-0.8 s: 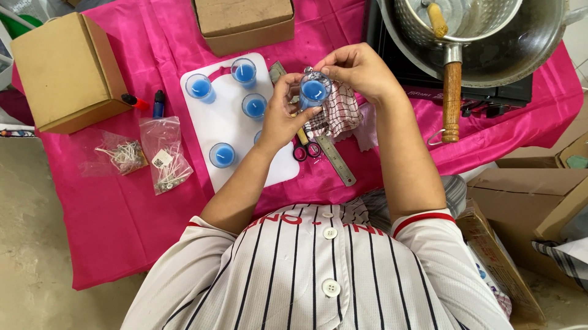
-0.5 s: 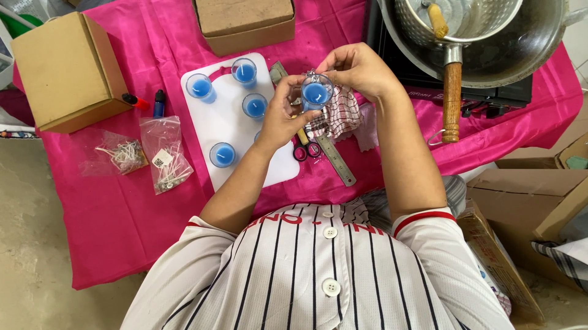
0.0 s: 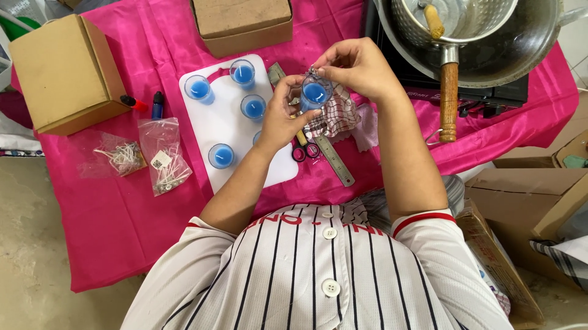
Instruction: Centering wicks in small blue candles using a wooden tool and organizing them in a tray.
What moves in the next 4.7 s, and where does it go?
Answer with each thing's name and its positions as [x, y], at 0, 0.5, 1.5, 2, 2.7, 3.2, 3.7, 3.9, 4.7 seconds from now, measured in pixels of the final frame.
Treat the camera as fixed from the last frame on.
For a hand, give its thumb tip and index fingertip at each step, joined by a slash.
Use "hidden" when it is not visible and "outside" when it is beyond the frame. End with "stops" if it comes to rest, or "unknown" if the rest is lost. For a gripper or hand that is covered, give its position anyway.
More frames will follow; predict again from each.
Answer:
left hand: [321, 112]/[304, 83] [322, 111]/[305, 83] [320, 108]/[303, 79] [316, 104]/[297, 75] [323, 110]/[306, 81] [315, 103]/[294, 75] [316, 109]/[297, 80] [318, 113]/[302, 85] [321, 115]/[305, 87]
right hand: [315, 72]/[315, 68] [327, 80]/[317, 80] [319, 66]/[317, 59] [318, 74]/[313, 70] [324, 69]/[317, 64] [330, 82]/[328, 72] [343, 59]/[339, 50] [334, 61]/[330, 53] [322, 79]/[316, 78]

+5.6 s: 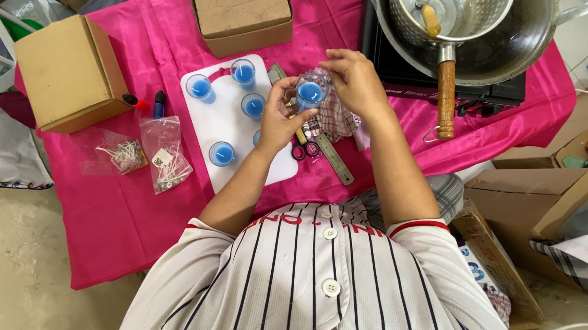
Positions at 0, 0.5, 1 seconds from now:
blue candle in a small glass: [310, 93] [300, 89] [303, 67]
left hand: [317, 112]/[300, 82] [308, 107]/[290, 80] [289, 112]/[293, 108]
right hand: [330, 73]/[318, 63] [297, 107]/[293, 61] [301, 81]/[298, 32]

